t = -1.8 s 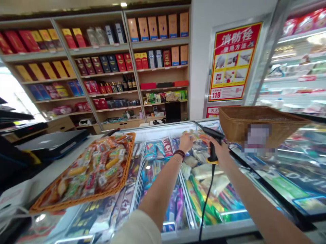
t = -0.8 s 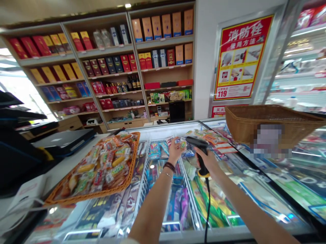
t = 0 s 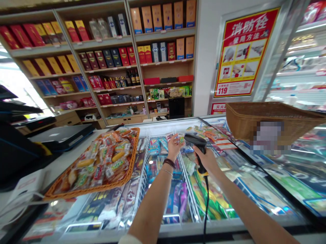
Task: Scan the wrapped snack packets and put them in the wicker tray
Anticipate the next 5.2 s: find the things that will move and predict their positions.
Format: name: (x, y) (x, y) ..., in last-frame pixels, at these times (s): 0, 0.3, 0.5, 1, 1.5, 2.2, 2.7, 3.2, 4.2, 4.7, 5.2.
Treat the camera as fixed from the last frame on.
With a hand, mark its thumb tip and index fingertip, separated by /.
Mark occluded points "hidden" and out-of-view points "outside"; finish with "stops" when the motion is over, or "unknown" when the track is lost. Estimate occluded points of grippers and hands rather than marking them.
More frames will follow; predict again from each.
black and yellow barcode scanner: (198, 148) (193, 142) (170, 132) (165, 135) (219, 137) (208, 144) (197, 145) (196, 147) (197, 147) (196, 146) (162, 130)
small green-labelled snack packet: (179, 139) (172, 134) (143, 124) (125, 120) hidden hidden hidden hidden hidden hidden hidden
small yellow-green snack packet: hidden hidden hidden hidden hidden (187, 134) (175, 135) (174, 136) (175, 137) (174, 137) (133, 122)
left hand: (184, 143)/(179, 135) (177, 137)/(171, 129) (149, 128)/(144, 124) (124, 122)/(122, 115) (204, 131)/(204, 128) (192, 138)/(186, 135) (178, 134)/(176, 136) (177, 133)/(175, 134) (177, 133)/(176, 135) (178, 134)/(175, 135) (140, 121)/(136, 124)
right hand: (191, 146)/(197, 154) (184, 138)/(188, 145) (163, 130)/(166, 133) (157, 132)/(160, 135) (214, 132)/(217, 138) (202, 141)/(205, 147) (193, 148)/(198, 154) (192, 150)/(197, 156) (195, 151)/(200, 156) (194, 151)/(199, 156) (154, 129)/(161, 136)

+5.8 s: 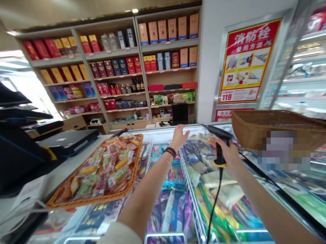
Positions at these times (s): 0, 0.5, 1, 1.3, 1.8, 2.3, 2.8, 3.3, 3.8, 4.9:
black and yellow barcode scanner: (220, 141) (232, 147) (215, 150) (204, 153) (196, 154) (196, 156) (183, 146) (148, 145) (207, 143) (206, 154)
small yellowish snack packet: hidden (197, 137) (186, 147) (178, 146) (172, 146) (174, 146) (161, 138) (115, 136) hidden hidden
left hand: (188, 131)/(188, 127) (206, 141)/(207, 139) (192, 150)/(189, 147) (183, 147)/(180, 144) (176, 146)/(174, 147) (174, 145)/(171, 145) (164, 135)/(160, 136) (120, 136)/(117, 130) (182, 131)/(183, 126) unknown
right hand: (212, 137)/(215, 143) (225, 143)/(228, 150) unknown

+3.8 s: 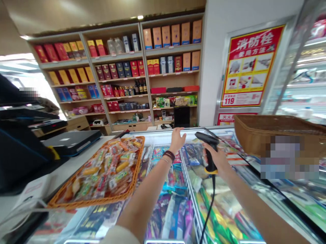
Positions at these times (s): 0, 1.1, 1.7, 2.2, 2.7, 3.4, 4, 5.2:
black and yellow barcode scanner: (209, 147) (207, 158) (195, 158) (195, 159) (196, 159) (177, 149) (160, 141) (210, 156)
small orange snack packet: hidden hidden (178, 153) (177, 153) (178, 153) (155, 138) (132, 134) hidden
right hand: (201, 143)/(204, 149) (200, 154)/(205, 162) (189, 157)/(194, 164) (189, 158)/(194, 165) (191, 159)/(195, 168) unknown

